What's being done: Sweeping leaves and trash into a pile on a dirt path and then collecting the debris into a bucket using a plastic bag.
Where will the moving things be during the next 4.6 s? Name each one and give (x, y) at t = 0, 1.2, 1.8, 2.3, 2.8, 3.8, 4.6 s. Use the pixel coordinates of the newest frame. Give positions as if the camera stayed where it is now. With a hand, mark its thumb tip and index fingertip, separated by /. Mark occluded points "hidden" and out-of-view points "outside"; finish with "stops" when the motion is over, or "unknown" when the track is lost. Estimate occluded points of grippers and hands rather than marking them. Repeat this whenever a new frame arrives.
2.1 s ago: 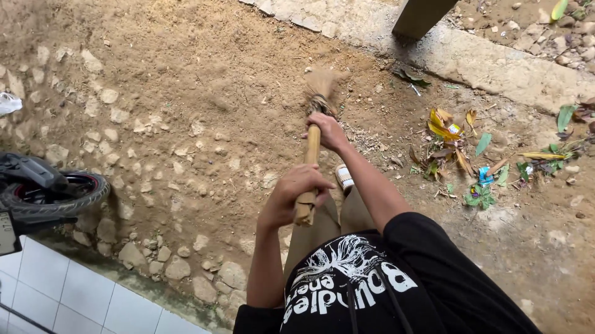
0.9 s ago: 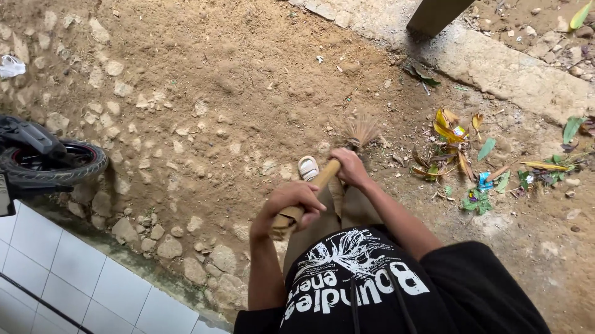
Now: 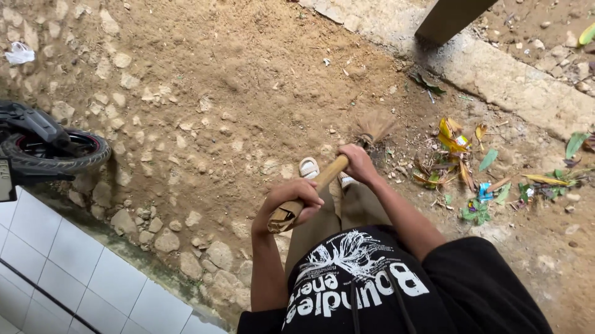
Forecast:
stick broom with wooden handle: (348, 158) (322, 50) (344, 25) (364, 75) (395, 130) outside outside
green and brown leaf pair: (427, 84) (427, 84) (427, 84) (466, 11) (498, 74) hidden hidden
left hand: (317, 204)/(315, 199) (240, 46)/(241, 39) (294, 43)/(295, 27) (295, 94)/(293, 80) (381, 178)/(385, 169) outside outside
right hand: (338, 161)/(337, 154) (319, 83)/(322, 76) (335, 53)/(340, 45) (346, 98)/(350, 90) (371, 134)/(377, 127) outside outside

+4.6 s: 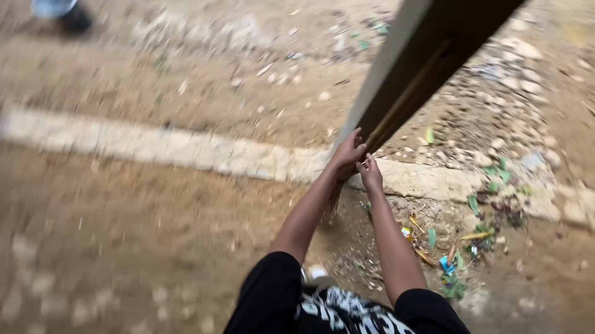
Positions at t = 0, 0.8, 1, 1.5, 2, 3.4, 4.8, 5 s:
left hand: (363, 142)/(357, 124) outside outside outside outside outside outside outside
right hand: (356, 162)/(369, 151) (218, 292)/(216, 287) (164, 327)/(164, 323) (74, 267)/(77, 262) outside outside outside outside

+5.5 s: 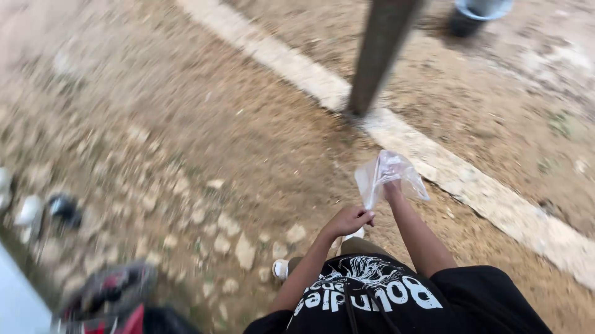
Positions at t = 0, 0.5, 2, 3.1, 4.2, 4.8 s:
clear plastic bag: (389, 176) (502, 150) outside outside (499, 24) (563, 12)
gray bucket: (479, 11) (479, 11) (479, 11) (479, 11) (495, 0) outside
left hand: (374, 214)/(372, 223) (485, 176)/(481, 181) outside outside (498, 12)/(496, 11) outside
right hand: (391, 156)/(386, 152) (483, 136)/(502, 129) outside outside (498, 25)/(500, 32) outside/(582, 6)

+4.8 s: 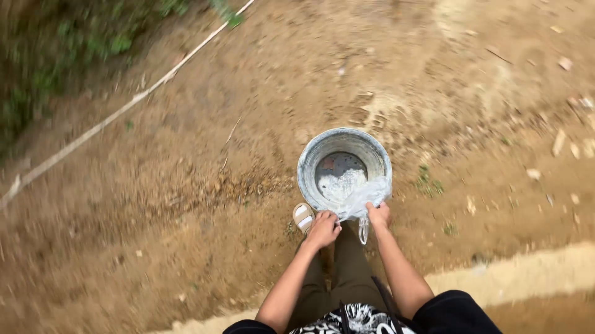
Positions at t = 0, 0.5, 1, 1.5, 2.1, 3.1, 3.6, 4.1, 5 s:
clear plastic bag: (363, 198) (453, 261) outside outside outside outside outside outside outside
gray bucket: (344, 173) (449, 227) outside outside outside outside outside outside outside
left hand: (340, 226)/(338, 220) (421, 268)/(416, 259) outside outside outside outside outside outside outside
right hand: (367, 201)/(375, 200) (448, 272)/(452, 277) outside outside outside outside outside outside outside

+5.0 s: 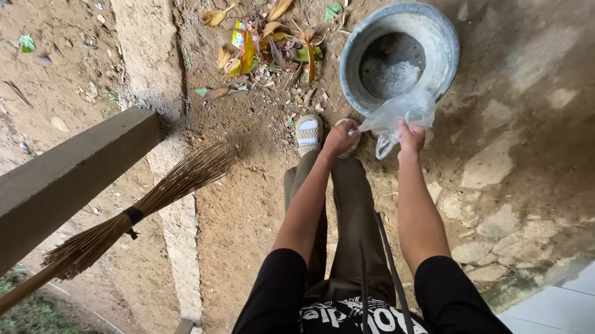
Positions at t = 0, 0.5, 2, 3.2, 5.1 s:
clear plastic bag: (398, 117) (319, 134) (256, 39) (277, 74) (243, 55)
gray bucket: (399, 63) (389, 71) stops
bunch of yellow and brown leaves: (279, 46) (279, 46) (279, 46) (270, 57) (234, 63)
left hand: (360, 132)/(355, 126) (308, 142)/(301, 133) (255, 120)/(251, 111) (278, 152)/(274, 145) (267, 133)/(264, 123)
right hand: (399, 119)/(404, 124) (331, 144)/(336, 128) (252, 62)/(242, 26) (271, 68)/(272, 57) (244, 46)/(246, 43)

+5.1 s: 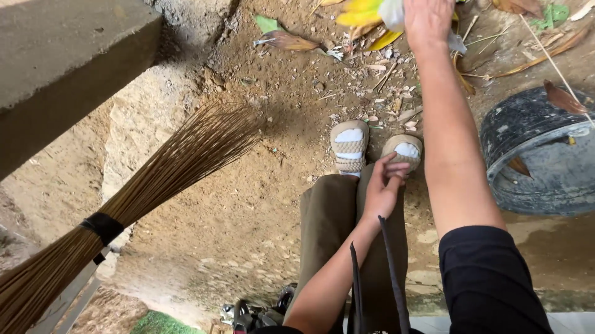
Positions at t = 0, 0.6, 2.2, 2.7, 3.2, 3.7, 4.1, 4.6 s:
clear plastic bag: (398, 15) (445, 71) hidden (418, 134) (460, 49) (418, 13) (431, 50) (425, 69)
gray bucket: (541, 151) (541, 151) (520, 150) (396, 82) (284, 66) (295, 64) (297, 64) (349, 54)
yellow snack wrapper: (417, 23) (417, 23) (417, 23) (417, 23) (417, 23) (403, 0) (411, 18) (342, 74)
bunch of yellow and brown leaves: (370, 17) (425, 42) (510, 158) (403, 82) (289, 66) (290, 57) (286, 62) (366, 24)
left hand: (401, 175)/(397, 156) (387, 170)/(383, 151) (475, 180)/(459, 178) (356, 166)/(352, 164) (276, 155)/(275, 152) (273, 148)/(270, 146) (284, 151)/(281, 148) (323, 138)/(316, 137)
right hand: (414, 4)/outside (446, 73)/(463, 53) unknown

